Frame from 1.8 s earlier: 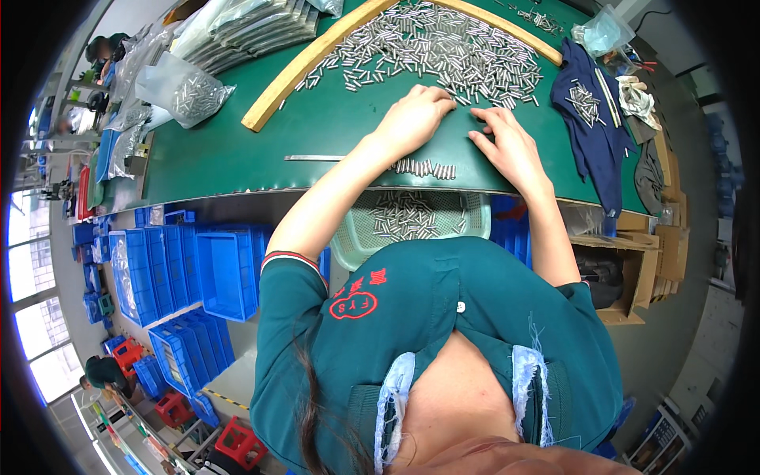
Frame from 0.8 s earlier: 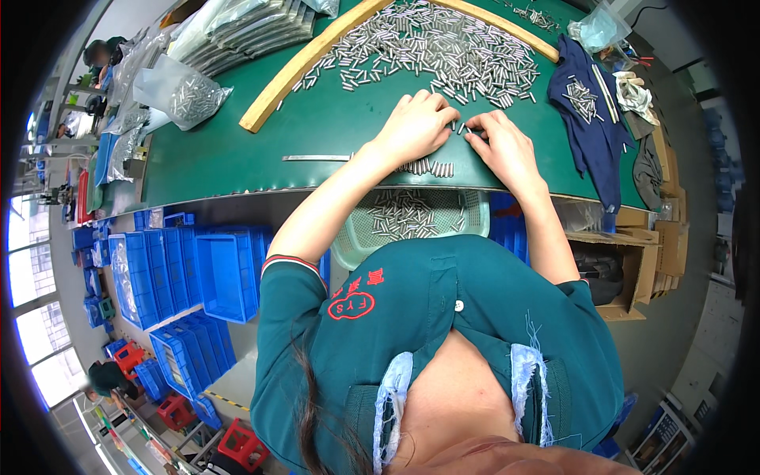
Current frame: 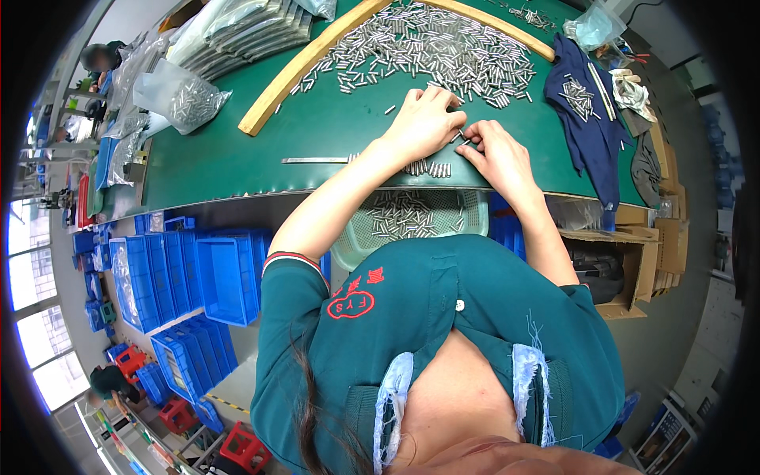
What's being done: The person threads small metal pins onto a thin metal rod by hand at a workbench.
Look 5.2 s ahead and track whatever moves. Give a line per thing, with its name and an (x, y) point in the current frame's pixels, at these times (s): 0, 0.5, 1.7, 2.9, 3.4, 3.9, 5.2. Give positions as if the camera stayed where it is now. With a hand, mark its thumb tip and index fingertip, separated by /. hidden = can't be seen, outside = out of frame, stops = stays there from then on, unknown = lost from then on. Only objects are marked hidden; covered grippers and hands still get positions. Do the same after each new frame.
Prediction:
bunch of small metal pins: (461, 139) (462, 140) (455, 137) (456, 141) (444, 141) (468, 168) (471, 181)
left hand: (453, 131)/(460, 122) (442, 123)/(443, 112) (426, 129)/(428, 120) (426, 145)/(429, 140) (420, 145)/(423, 140) (418, 170)/(423, 162) (455, 191)/(472, 195)
right hand: (461, 151)/(472, 137) (457, 150)/(468, 131) (447, 144)/(453, 129) (467, 154)/(476, 137) (435, 149)/(438, 134) (465, 178)/(465, 158) (467, 187)/(468, 173)

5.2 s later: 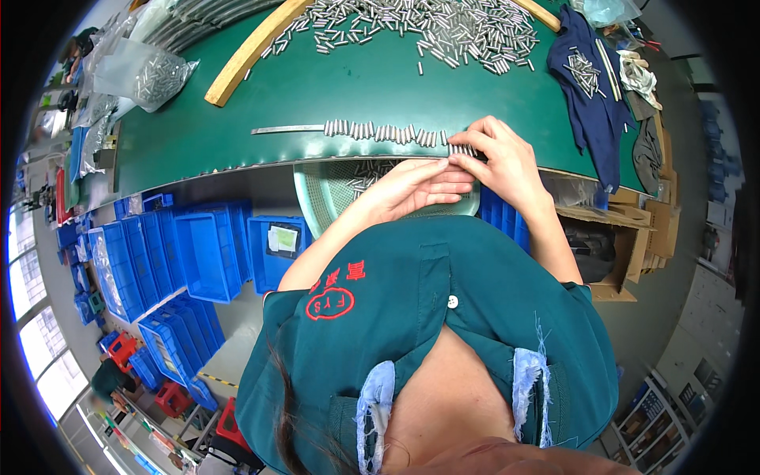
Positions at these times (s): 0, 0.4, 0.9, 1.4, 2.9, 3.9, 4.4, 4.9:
bunch of small metal pins: (462, 151) (456, 160) (444, 166) (425, 167) (398, 163) (410, 170) stops
left hand: (444, 160)/(462, 165) (457, 162)/(469, 174) (447, 172)/(458, 175) (429, 173)/(438, 174) (402, 169)/(416, 174) (417, 175)/(429, 179) (419, 175)/(430, 187) (420, 179)/(426, 190)
right hand: (457, 156)/(459, 141) (467, 171)/(458, 152) (460, 172)/(449, 142) (445, 179)/(431, 138) (434, 179)/(424, 168) (591, 67)/(592, 59) (422, 169)/(408, 160) (416, 172)/(410, 165)

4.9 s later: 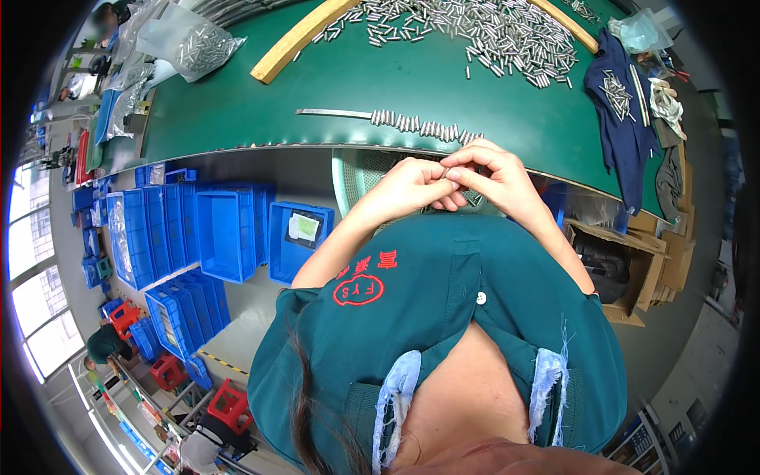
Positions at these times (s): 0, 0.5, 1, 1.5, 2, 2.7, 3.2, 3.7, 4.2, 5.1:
bunch of small metal pins: (470, 138) (470, 138) (472, 139) (476, 165) (467, 164) (461, 166) (475, 160) (462, 173) hidden hidden
bunch of small metal pins: (439, 131) (439, 131) (439, 131) (439, 131) (439, 131) (439, 131) (439, 131) (439, 131) (438, 131) (464, 151)
left hand: (456, 178)/(460, 191) (429, 168)/(439, 173) (452, 180)/(461, 185) (469, 160)/(482, 171) (468, 169)/(475, 175) (464, 170)/(467, 180) (451, 175)/(462, 179) (417, 155)/(427, 156) (423, 165)/(432, 165) (460, 155)/(474, 166)
right hand: (454, 171)/(448, 164) (460, 173)/(450, 176) (466, 147)/(474, 129) (473, 174)/(475, 158) (484, 174)/(474, 131) (474, 158)/(464, 147) (477, 148)/(465, 154) (463, 160)/(454, 165) (438, 145)/(446, 123) (474, 160)/(462, 130)

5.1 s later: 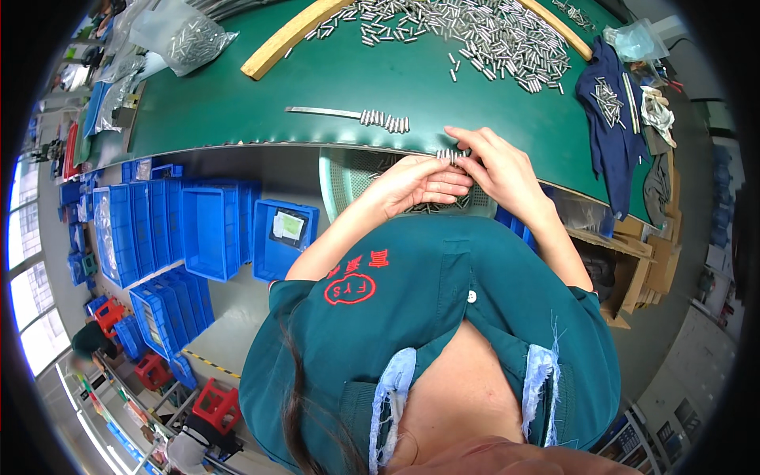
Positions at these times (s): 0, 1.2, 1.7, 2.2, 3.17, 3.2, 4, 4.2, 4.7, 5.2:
bunch of small metal pins: (452, 154) (439, 155) (437, 157) (434, 159) (425, 173) (425, 173) (433, 183) (432, 180) hidden hidden
left hand: (448, 158)/(462, 168) (437, 158)/(453, 165) (437, 162)/(449, 172) (435, 166)/(447, 168) (430, 181)/(432, 184) (430, 182)/(430, 188) (431, 160)/(419, 210) (428, 155)/(421, 207) (402, 167)/(387, 203) (402, 163)/(414, 171)
right hand: (462, 163)/(451, 132) (453, 162)/(449, 120) (450, 167)/(444, 126) (446, 169)/(434, 148) (434, 169)/(426, 164) (434, 168)/(426, 166) (431, 168)/(418, 180) (429, 164)/(418, 177) (420, 194)/(416, 185) (393, 134)/(401, 116)

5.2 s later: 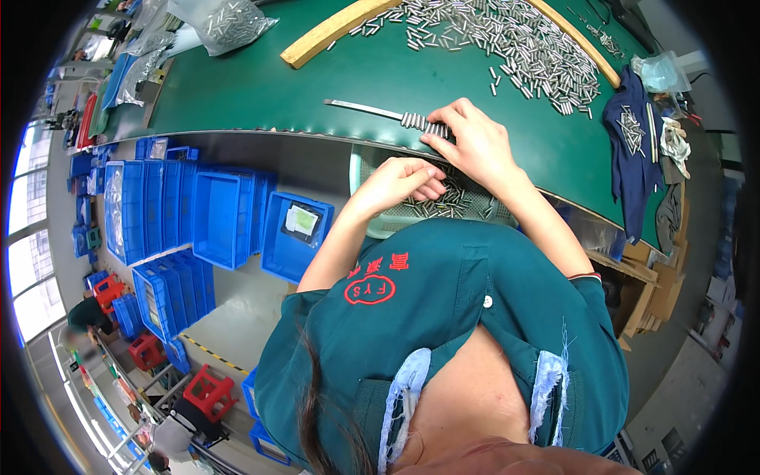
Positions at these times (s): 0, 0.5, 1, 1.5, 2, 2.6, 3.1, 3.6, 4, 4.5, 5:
bunch of small metal pins: (437, 129) (464, 166) (459, 168) (461, 166) (460, 168) (472, 167) hidden hidden hidden hidden hidden
bunch of small metal pins: (413, 121) (413, 121) (413, 121) (413, 121) (413, 121) (413, 121) (413, 121) (424, 123) (465, 164) stops
left hand: (433, 167)/(442, 177) (458, 160)/(470, 174) (462, 171)/(471, 178) (460, 169)/(470, 181) (462, 173)/(467, 181) (445, 173)/(456, 174) (407, 146)/(418, 146) (424, 161)/(433, 164) (457, 156)/(471, 176) (463, 170)/(470, 181) (463, 170)/(471, 182)
right hand: (427, 138)/(436, 121) (459, 173)/(458, 156) (475, 172)/(461, 138) (472, 175)/(462, 137) (470, 176)/(458, 143) (475, 153)/(459, 157) (448, 170)/(441, 162) (418, 130)/(425, 117) (458, 168)/(458, 155) (476, 171)/(462, 141) (474, 174)/(464, 137)

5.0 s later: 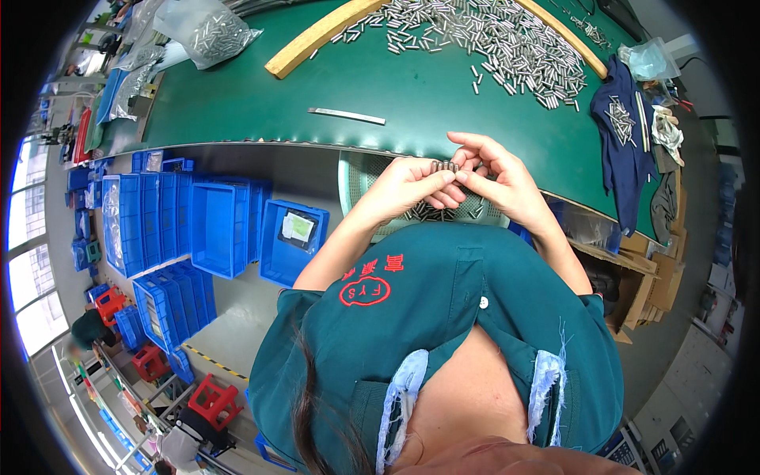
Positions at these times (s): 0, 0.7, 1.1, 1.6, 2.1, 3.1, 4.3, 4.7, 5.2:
left hand: (449, 171)/(458, 183) (451, 173)/(453, 189) (453, 176)/(453, 189) (444, 190)/(453, 194) (380, 144)/(392, 141) (473, 86)/(468, 76) (445, 108)/(441, 95) (443, 114)/(437, 101) (438, 116)/(432, 108)
right hand: (461, 175)/(449, 138) (459, 172)/(445, 149) (454, 165)/(440, 154) (449, 164)/(444, 173) (440, 193)/(435, 190) (500, 119)/(500, 108) (475, 118)/(475, 106) (467, 119)/(464, 86) (458, 128)/(461, 94)

